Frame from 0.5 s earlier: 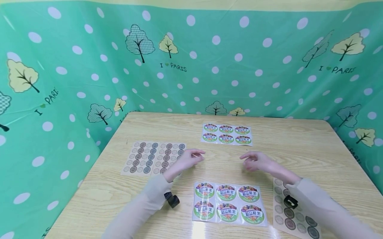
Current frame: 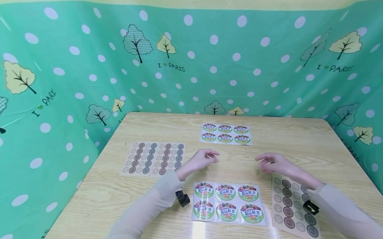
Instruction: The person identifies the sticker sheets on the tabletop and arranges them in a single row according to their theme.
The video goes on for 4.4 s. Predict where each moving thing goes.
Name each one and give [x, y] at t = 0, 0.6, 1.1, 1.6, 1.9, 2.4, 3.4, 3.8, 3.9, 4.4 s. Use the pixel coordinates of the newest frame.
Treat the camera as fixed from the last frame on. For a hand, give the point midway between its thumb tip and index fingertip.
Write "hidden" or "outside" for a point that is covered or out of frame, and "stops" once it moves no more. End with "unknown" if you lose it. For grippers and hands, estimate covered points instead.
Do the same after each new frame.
left hand: [217, 159] [235, 163] [250, 167] [265, 174] [271, 177] [277, 180] stops
right hand: [257, 164] [271, 167] [283, 172] [295, 178] [301, 181] [304, 184] [304, 188] [305, 192] [305, 193] [305, 195]

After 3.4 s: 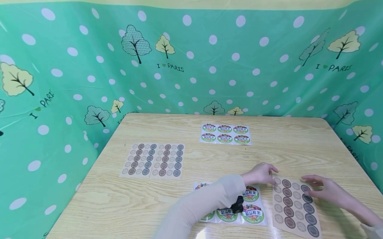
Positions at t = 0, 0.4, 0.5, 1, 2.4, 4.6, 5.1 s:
brown sheet of round stickers: [294, 204] [294, 204] [294, 204] [294, 204] [295, 204] [279, 191] [266, 186]
left hand: [278, 180] [277, 180] [277, 181] [276, 182] [276, 186] [261, 166] [249, 161]

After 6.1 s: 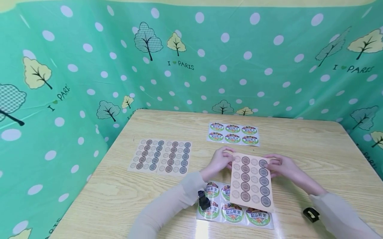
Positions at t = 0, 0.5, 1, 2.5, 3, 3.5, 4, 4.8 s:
brown sheet of round stickers: [250, 179] [240, 175] [231, 171] [211, 158] [208, 158] [207, 158] stops
left hand: [234, 156] [224, 153] [214, 150] [198, 140] [195, 140] [193, 140] stops
right hand: [264, 162] [253, 158] [242, 154] [222, 144] [219, 144] [217, 145] stops

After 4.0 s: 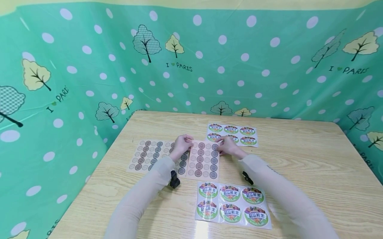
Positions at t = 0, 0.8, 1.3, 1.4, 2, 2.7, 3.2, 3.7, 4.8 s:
left hand: [191, 143] [190, 144] [191, 144] [191, 144] [191, 144] [195, 148] [198, 158] [198, 166] [198, 181]
right hand: [214, 147] [213, 147] [213, 148] [213, 148] [213, 148] [221, 150] [227, 157] [235, 166] [250, 185]

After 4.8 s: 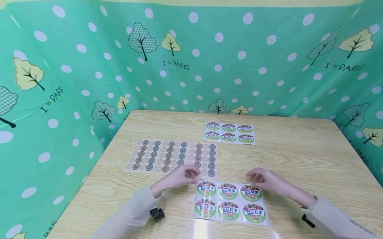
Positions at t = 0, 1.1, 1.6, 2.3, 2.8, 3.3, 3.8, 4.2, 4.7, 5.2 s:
left hand: [196, 179] [194, 184] [196, 186] [199, 189] [200, 190] [198, 190] [199, 190] stops
right hand: [248, 183] [253, 190] [256, 192] [256, 195] [255, 195] [253, 195] [254, 194] [255, 194] [257, 193] [258, 191]

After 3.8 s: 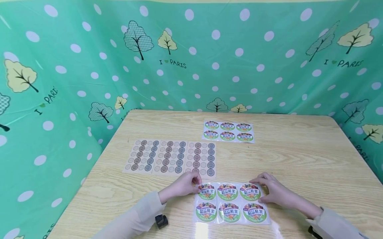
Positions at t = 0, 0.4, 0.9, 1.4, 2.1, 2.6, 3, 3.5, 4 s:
white sheet of six fruit stickers: [230, 202] [230, 202] [231, 203] [232, 203] [233, 198] [237, 192] [240, 188] [244, 182] [247, 176]
left hand: [198, 191] [198, 190] [199, 191] [200, 188] [200, 184] [203, 178] [206, 173] [210, 167] [215, 161]
right hand: [253, 193] [254, 193] [256, 192] [257, 190] [260, 184] [264, 179] [269, 175] [273, 170] [276, 165]

